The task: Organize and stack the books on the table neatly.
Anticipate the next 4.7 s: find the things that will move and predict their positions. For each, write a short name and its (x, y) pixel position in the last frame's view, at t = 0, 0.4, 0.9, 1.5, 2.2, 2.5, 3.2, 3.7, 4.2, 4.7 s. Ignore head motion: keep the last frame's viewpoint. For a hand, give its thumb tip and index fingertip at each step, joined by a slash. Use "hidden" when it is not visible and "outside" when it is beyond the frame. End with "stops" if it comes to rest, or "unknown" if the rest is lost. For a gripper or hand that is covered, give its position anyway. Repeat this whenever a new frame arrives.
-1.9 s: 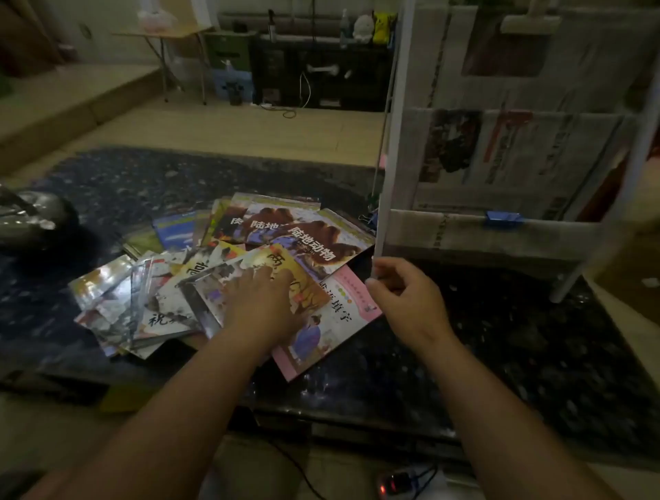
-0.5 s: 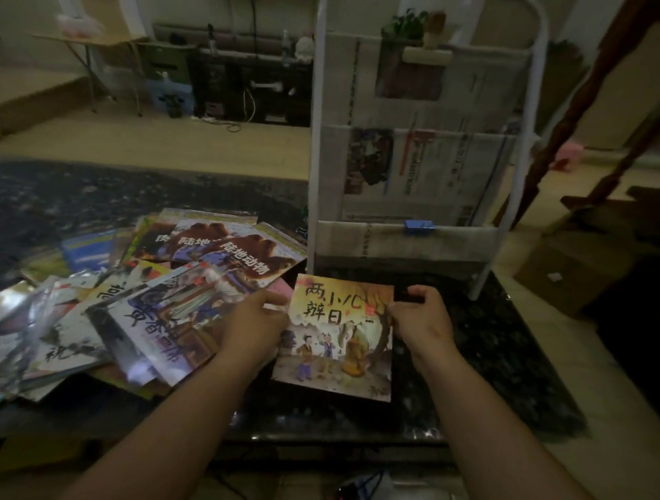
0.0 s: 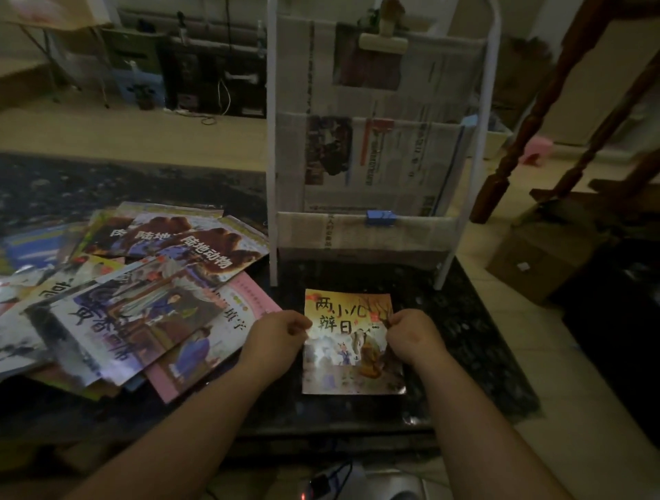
yellow picture book 两小儿辩日: (351, 342) (358, 351) (357, 350) (304, 359) (304, 359) (304, 359) (304, 359) (304, 359) hidden hidden
white and purple picture book 黄香温席: (134, 318) (134, 318) (134, 318) (138, 309) (179, 319) (216, 303) (283, 315) (347, 342) (356, 348) (356, 350)
left hand: (302, 329)/(310, 320) (309, 346)/(323, 323) (318, 353)/(326, 321) (221, 320)/(213, 294) (221, 312)/(210, 318) (252, 322)/(246, 322) (219, 308)/(233, 301) (301, 338)/(303, 330) (318, 348)/(319, 326) (317, 348)/(318, 325)
right hand: (396, 332)/(388, 331) (374, 353)/(383, 322) (376, 351)/(391, 324) (286, 319)/(294, 294) (248, 285)/(238, 299) (270, 302)/(256, 298) (337, 301)/(334, 299) (387, 322)/(384, 324) (387, 337)/(390, 340) (385, 342)/(390, 336)

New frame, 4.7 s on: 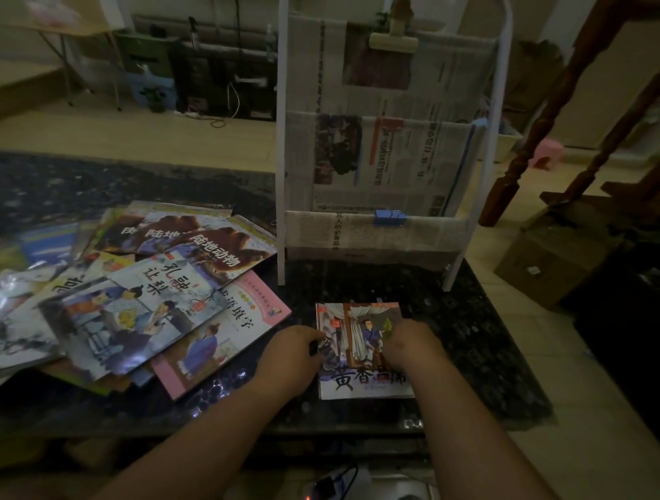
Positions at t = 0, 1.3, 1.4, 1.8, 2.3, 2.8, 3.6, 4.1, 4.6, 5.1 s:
pale blue picture book 孔融让梨: (131, 314) (136, 310) (140, 309) (138, 307) (192, 300) (258, 321) (364, 348) stops
left hand: (324, 347)/(325, 324) (218, 315)/(210, 290) (201, 324)/(186, 288) (186, 320)/(183, 308) (235, 318)/(240, 308) (218, 306)/(218, 299) (315, 340)/(321, 327) (316, 338)/(318, 318) (319, 345)/(322, 320) (316, 337)/(321, 318)
right hand: (393, 343)/(398, 337) (284, 313)/(286, 300) (269, 312)/(271, 299) (237, 311)/(236, 297) (266, 295)/(256, 293) (316, 283)/(331, 266) (391, 327)/(389, 325) (385, 342)/(391, 329) (381, 345)/(390, 345) (376, 329)/(389, 313)

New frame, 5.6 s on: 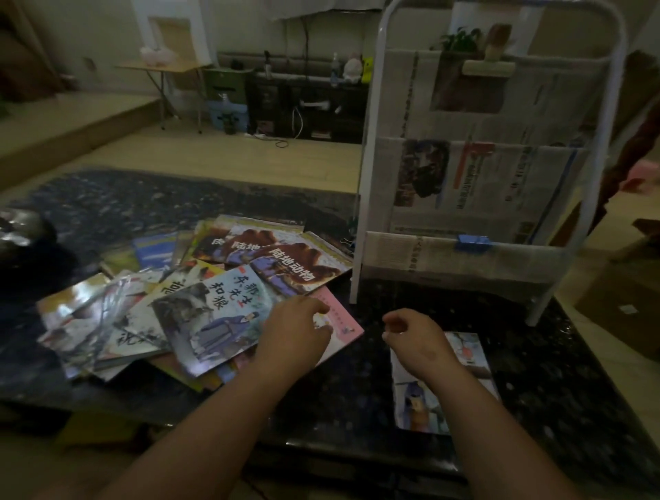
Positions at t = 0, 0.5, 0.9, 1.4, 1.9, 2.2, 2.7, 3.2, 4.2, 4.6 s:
blue-grey picture book 东郭先生和狼: (214, 318) (224, 315) (270, 329) (325, 355) (385, 339) (429, 360) (452, 380) (454, 383) (438, 386) (438, 386)
left hand: (330, 321)/(328, 303) (266, 334)/(259, 322) (313, 329)/(296, 334) (280, 322)/(289, 303) (331, 331)/(333, 318) (366, 362)/(375, 342) (398, 380)/(411, 358) (390, 382)/(395, 351) (347, 338)/(349, 315) (281, 330)/(283, 308)
right hand: (383, 331)/(382, 317) (332, 328)/(329, 319) (331, 302)/(321, 316) (376, 322)/(368, 311) (437, 334)/(430, 326) (470, 350)/(467, 354) (469, 363)/(489, 366) (479, 370)/(487, 364) (411, 333)/(408, 317) (350, 324)/(349, 309)

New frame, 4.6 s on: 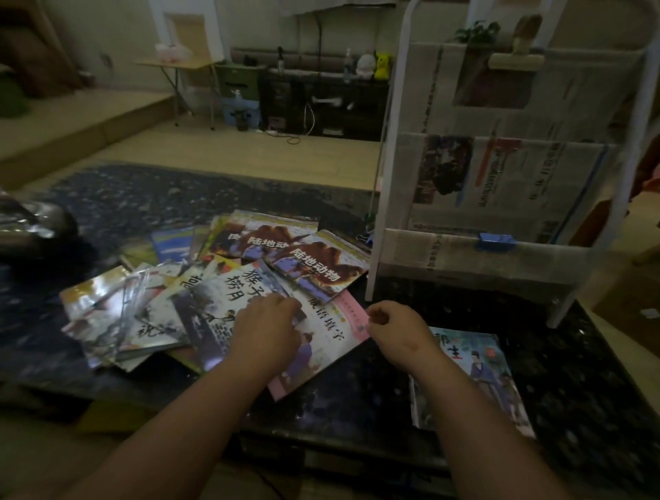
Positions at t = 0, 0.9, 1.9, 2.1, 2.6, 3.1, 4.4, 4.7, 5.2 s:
purple-grey picture book 猴子捞月: (235, 311) (261, 315) (369, 315) (399, 325) (466, 369) (478, 381) (468, 389) stops
white picture book with robed figures 方仲永的故事: hidden hidden (249, 319) (249, 319) (249, 319) (249, 319) (249, 319) (262, 317) (270, 325)
left hand: (298, 325)/(300, 304) (297, 315)/(284, 317) (319, 308)/(318, 303) (346, 310)/(344, 301) (404, 361)/(413, 350) (419, 375)/(424, 354) (357, 334)/(356, 311) (311, 330)/(308, 311) (307, 325)/(287, 331)
right hand: (367, 321)/(366, 306) (336, 300)/(329, 315) (423, 300)/(438, 290) (444, 316)/(442, 309) (496, 352)/(491, 354) (499, 366)/(494, 376) (415, 326)/(412, 316) (374, 329)/(368, 315) (330, 307)/(324, 326)

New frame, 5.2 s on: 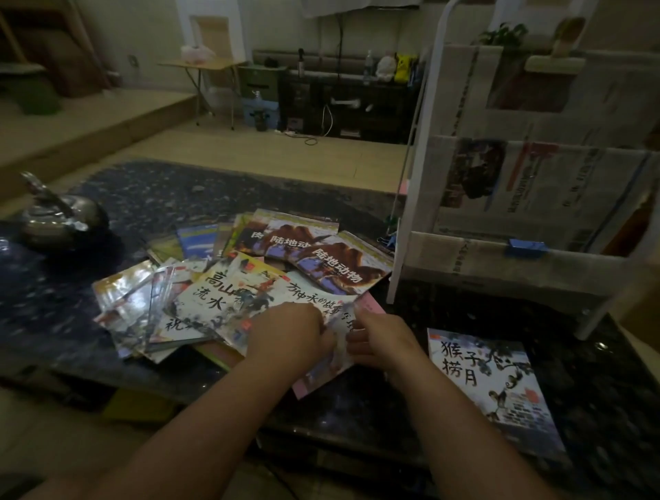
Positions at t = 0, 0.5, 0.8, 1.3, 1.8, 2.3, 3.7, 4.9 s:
white picture book with robed figures 方仲永的故事: (292, 323) (305, 329) (312, 326) (361, 325) (457, 350) (501, 382) (509, 391) (507, 402)
left hand: (331, 324)/(310, 329) (316, 323)/(325, 313) (315, 318)/(323, 301) (309, 296)/(315, 296) (395, 335)/(400, 330) (441, 365)/(445, 353) (438, 374)/(435, 350) (288, 307)/(281, 289)
right hand: (354, 308)/(347, 326) (354, 315)/(348, 316) (355, 323)/(349, 315) (413, 295)/(417, 298) (487, 330)/(488, 324) (517, 361)/(527, 364) (510, 376)/(515, 376) (361, 322)/(366, 315)

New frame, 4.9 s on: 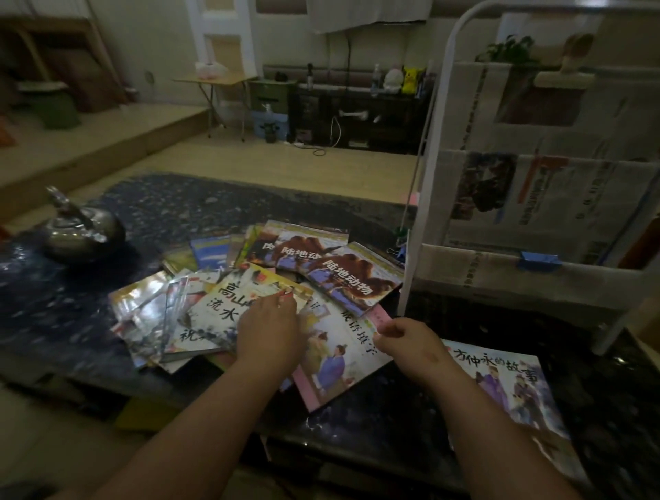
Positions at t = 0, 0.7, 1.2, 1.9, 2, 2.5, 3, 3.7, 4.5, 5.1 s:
yellow and white picture book 高山流水: (251, 307) (314, 319) (363, 334) (459, 360) (475, 365) (501, 398) (500, 404) (499, 403) (509, 403) (509, 403)
left hand: (300, 319)/(292, 300) (327, 358)/(323, 350) (314, 306)/(319, 296) (407, 341)/(407, 336) (420, 347)/(424, 338) (451, 379)/(452, 360) (453, 388)/(454, 361) (453, 390)/(456, 370) (348, 326)/(343, 307) (284, 317)/(283, 311)
right hand: (373, 334)/(377, 328) (367, 299)/(359, 288) (397, 323)/(393, 303) (500, 343)/(495, 339) (512, 352)/(510, 344) (533, 390)/(533, 395) (527, 397)/(532, 386) (517, 390)/(522, 388) (376, 319)/(378, 304) (345, 325)/(347, 312)

